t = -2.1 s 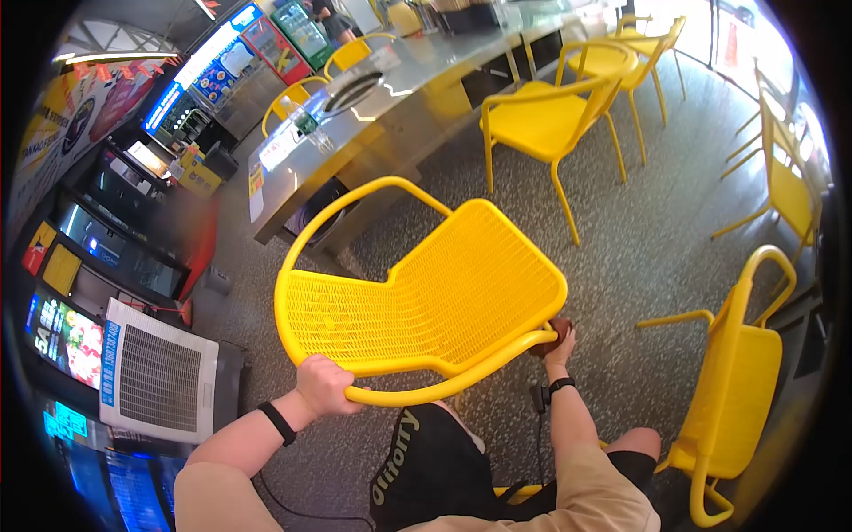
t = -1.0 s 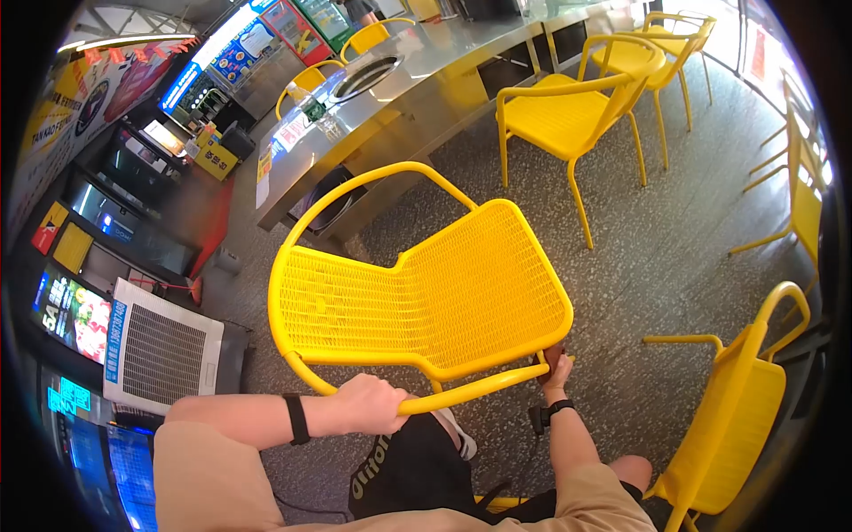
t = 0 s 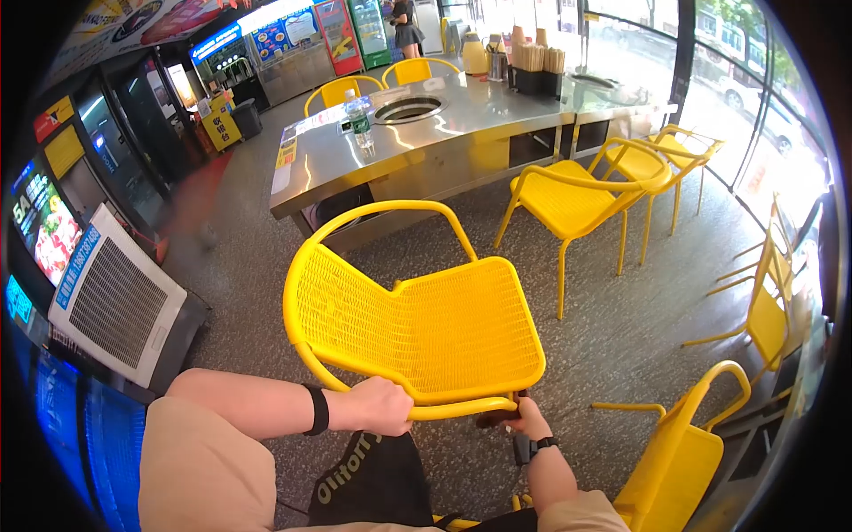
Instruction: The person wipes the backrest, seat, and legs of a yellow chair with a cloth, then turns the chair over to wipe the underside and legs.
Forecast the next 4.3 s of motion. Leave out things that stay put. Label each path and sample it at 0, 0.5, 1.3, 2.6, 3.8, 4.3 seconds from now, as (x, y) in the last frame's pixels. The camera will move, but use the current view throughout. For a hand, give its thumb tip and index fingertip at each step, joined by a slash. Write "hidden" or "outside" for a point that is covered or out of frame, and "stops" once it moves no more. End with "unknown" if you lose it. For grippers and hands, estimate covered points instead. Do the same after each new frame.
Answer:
yellow woven armchair: (418, 326) (446, 312) (462, 333) (454, 339) (478, 357) (466, 341)

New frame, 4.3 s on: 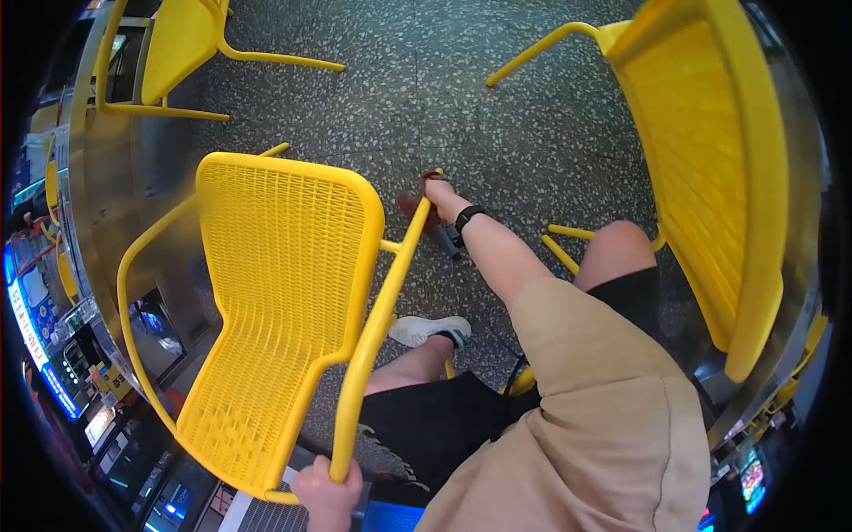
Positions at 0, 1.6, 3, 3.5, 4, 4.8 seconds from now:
yellow woven armchair: (273, 309) hidden hidden hidden (288, 293) (282, 342)
dark brown cloth: (419, 202) hidden hidden hidden (437, 196) (440, 229)

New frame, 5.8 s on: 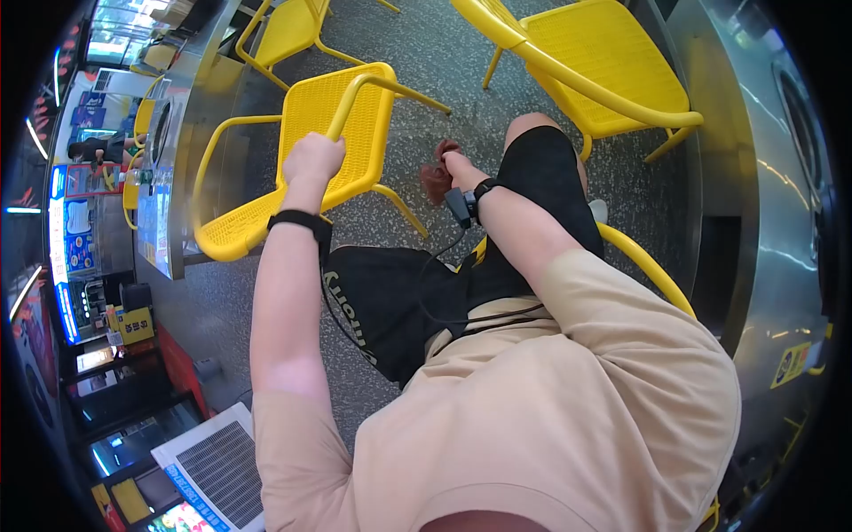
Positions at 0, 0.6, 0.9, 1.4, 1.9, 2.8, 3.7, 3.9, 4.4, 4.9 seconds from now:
yellow woven armchair: (313, 162) (290, 166) (290, 165) (288, 154) (299, 141) (288, 142) (291, 139) (280, 145) (280, 175) (271, 174)
dark brown cloth: (438, 174) (443, 175) (413, 188) (372, 162) (379, 120) (385, 157) (383, 104) (381, 131) (387, 211) (430, 106)
left hand: (341, 137)/(321, 149) (273, 229)/(254, 212) (261, 231)/(250, 237) (296, 233)/(275, 229) (294, 229)/(277, 220) (294, 226)/(277, 219) (297, 225)/(281, 215) (293, 226)/(275, 217) (245, 256)/(238, 260) (323, 202)/(305, 207)
right hand: (443, 156)/(439, 153) (442, 157)/(439, 159) (408, 173)/(403, 170) (368, 175)/(384, 161) (381, 130)/(394, 113) (375, 160)/(393, 157) (383, 99)/(398, 104) (375, 127)/(394, 134) (363, 197)/(371, 201) (415, 97)/(419, 91)

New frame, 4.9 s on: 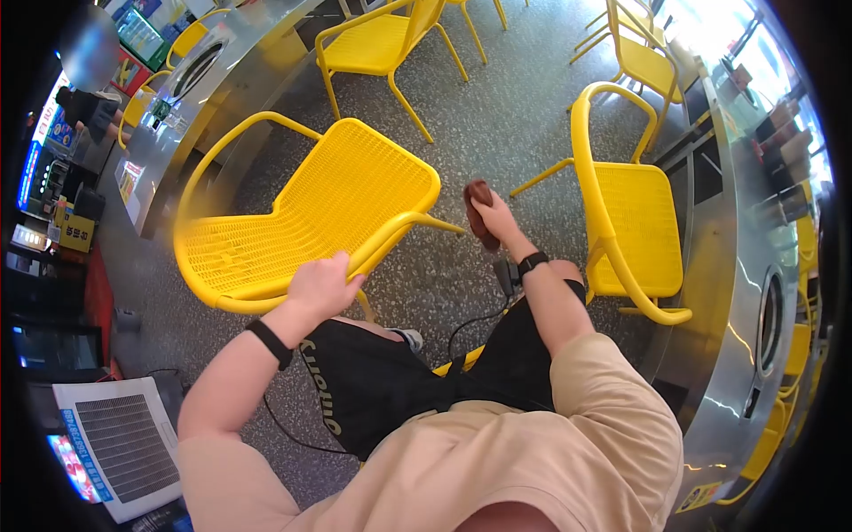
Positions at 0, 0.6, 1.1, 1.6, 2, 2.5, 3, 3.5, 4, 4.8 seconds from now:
yellow woven armchair: (317, 219) (310, 222) (317, 212) (312, 218) (303, 223) (326, 232) (330, 213) (327, 208) (327, 218) (302, 246)
dark brown cloth: (479, 213) (385, 255) (415, 210) (438, 187) (430, 191) (461, 237) (431, 168) (413, 142) (426, 158) (444, 266)
left hand: (362, 278)/(339, 273) (335, 321)/(311, 315) (340, 317)/(332, 299) (339, 316)/(314, 313) (326, 322)/(297, 318) (365, 342)/(349, 331) (364, 344)/(325, 339) stops
right hand: (472, 199)/(474, 192) (388, 257)/(374, 257) (427, 212)/(417, 201) (432, 168)/(429, 169) (420, 193)/(430, 185) (448, 245)/(463, 239) (420, 181)/(444, 162) (399, 151)/(420, 142) (419, 173)/(439, 157) (424, 276)/(459, 263)

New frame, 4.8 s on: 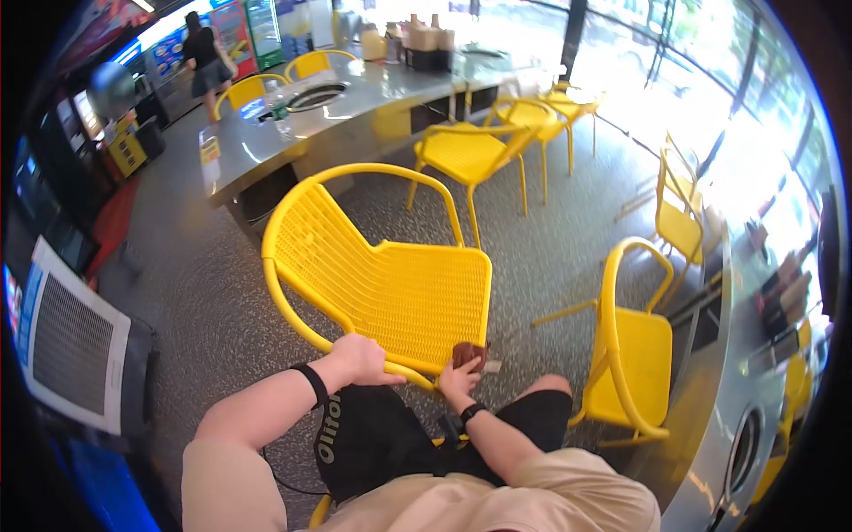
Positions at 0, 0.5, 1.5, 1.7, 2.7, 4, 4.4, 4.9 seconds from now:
yellow woven armchair: (383, 286) (376, 282) (394, 270) (393, 263) (404, 260) (375, 252) (397, 259) (389, 266)
dark brown cloth: (469, 356) (466, 357) (483, 273) (481, 256) (456, 244) (412, 245) (473, 243) (481, 293)
right hand: (449, 359)/(481, 358) (452, 348)/(476, 365) (481, 274)/(497, 265) (481, 255)/(490, 252) (441, 246)/(443, 240) (402, 242)/(405, 238) (469, 250)/(471, 241) (479, 297)/(494, 288)

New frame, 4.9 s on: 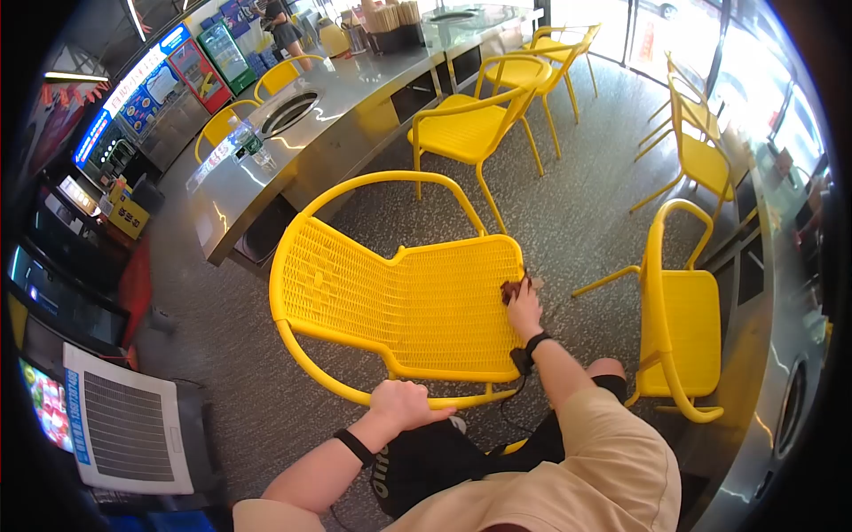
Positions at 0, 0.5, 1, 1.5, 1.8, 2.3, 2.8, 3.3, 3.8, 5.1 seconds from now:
yellow woven armchair: (403, 303) (403, 326) (412, 339) (424, 338) (428, 339) (428, 325) (421, 315) (422, 320) (463, 313) (485, 344)
dark brown cloth: (514, 289) (519, 347) (518, 357) (535, 343) (537, 348) (537, 348) (536, 342) (546, 330) (589, 329) (598, 257)
left hand: (453, 412)/(412, 406) (453, 413)/(412, 402) (454, 415)/(412, 402) (490, 409)/(447, 399) (476, 384)/(446, 352) (369, 393)/(336, 360) (390, 415)/(350, 380) (409, 412)/(365, 381) (542, 404)/(488, 383) (457, 435)/(456, 396)
right hand: (513, 294)/(527, 279) (517, 350)/(531, 347) (517, 358)/(530, 356) (535, 341)/(541, 339) (540, 336)/(544, 329) (539, 339)/(547, 329) (537, 337)/(552, 326) (551, 327)/(554, 316) (601, 317)/(606, 310) (589, 254)/(594, 250)

